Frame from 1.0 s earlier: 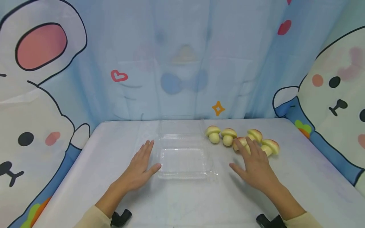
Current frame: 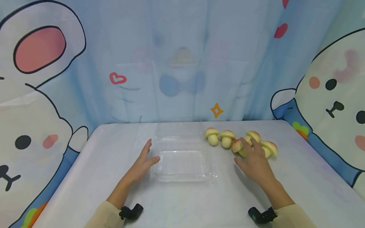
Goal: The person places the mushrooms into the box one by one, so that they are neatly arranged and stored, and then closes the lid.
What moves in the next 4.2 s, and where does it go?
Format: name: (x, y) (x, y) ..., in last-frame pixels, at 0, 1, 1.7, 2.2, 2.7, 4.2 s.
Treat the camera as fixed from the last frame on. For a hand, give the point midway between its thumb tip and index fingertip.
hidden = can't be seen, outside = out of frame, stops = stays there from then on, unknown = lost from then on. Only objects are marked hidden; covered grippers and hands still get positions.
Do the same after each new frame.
toy mushroom with reddish cap: (239, 147) (238, 146) (239, 147) (239, 142) (226, 139) (180, 141)
right hand: (247, 148) (244, 146) (248, 145) (248, 140) (237, 138) (189, 141)

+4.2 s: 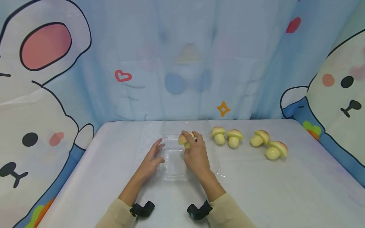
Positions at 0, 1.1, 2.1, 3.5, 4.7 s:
toy mushroom with reddish cap: (186, 140) (172, 150) stops
right hand: (195, 140) (182, 148) (181, 148) (207, 127) (248, 134)

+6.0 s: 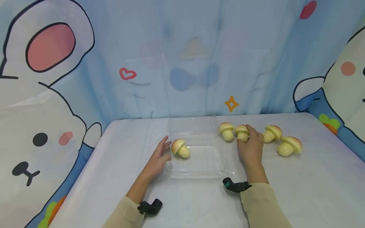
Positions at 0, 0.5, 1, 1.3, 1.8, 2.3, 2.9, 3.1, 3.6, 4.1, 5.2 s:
toy mushroom with reddish cap: (242, 133) (245, 132) (248, 129) (248, 123) (239, 120) (223, 125) (212, 131) (207, 133) (198, 138) (196, 142) (196, 148)
right hand: (253, 131) (256, 131) (258, 127) (258, 122) (248, 120) (234, 124) (223, 130) (218, 132) (210, 138) (206, 141) (207, 145)

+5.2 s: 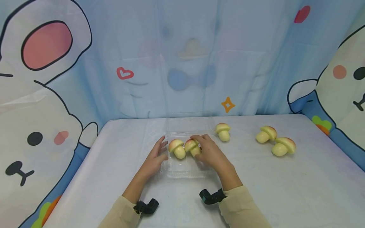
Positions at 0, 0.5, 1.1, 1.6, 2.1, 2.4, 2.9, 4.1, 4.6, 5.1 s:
toy mushroom with reddish cap: (222, 132) (222, 132) (222, 132) (222, 132) (222, 132) (222, 132) (222, 132) (223, 131) (227, 127) (226, 125)
right hand: (204, 145) (204, 142) (217, 128) (237, 123) (238, 130) (237, 131) (235, 131) (236, 131) (240, 128) (240, 125)

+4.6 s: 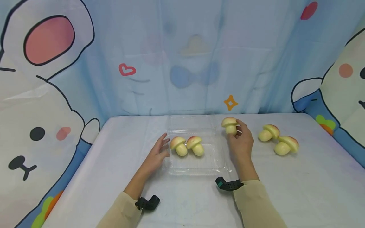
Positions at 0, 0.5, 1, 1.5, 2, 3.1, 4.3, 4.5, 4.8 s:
toy mushroom with reddish cap: (230, 125) (229, 123) (224, 121) (218, 125) (216, 130) (212, 137) (208, 143) stops
right hand: (243, 126) (242, 124) (237, 121) (232, 124) (229, 129) (224, 135) (221, 140) stops

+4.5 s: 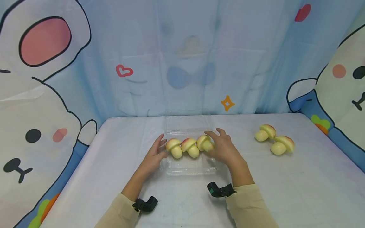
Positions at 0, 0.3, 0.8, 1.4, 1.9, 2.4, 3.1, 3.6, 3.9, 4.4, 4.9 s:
right hand: (216, 140) (215, 140) (215, 140) (216, 140) (221, 134) (234, 125) (256, 115) (279, 117) (289, 120) (295, 132) (292, 138)

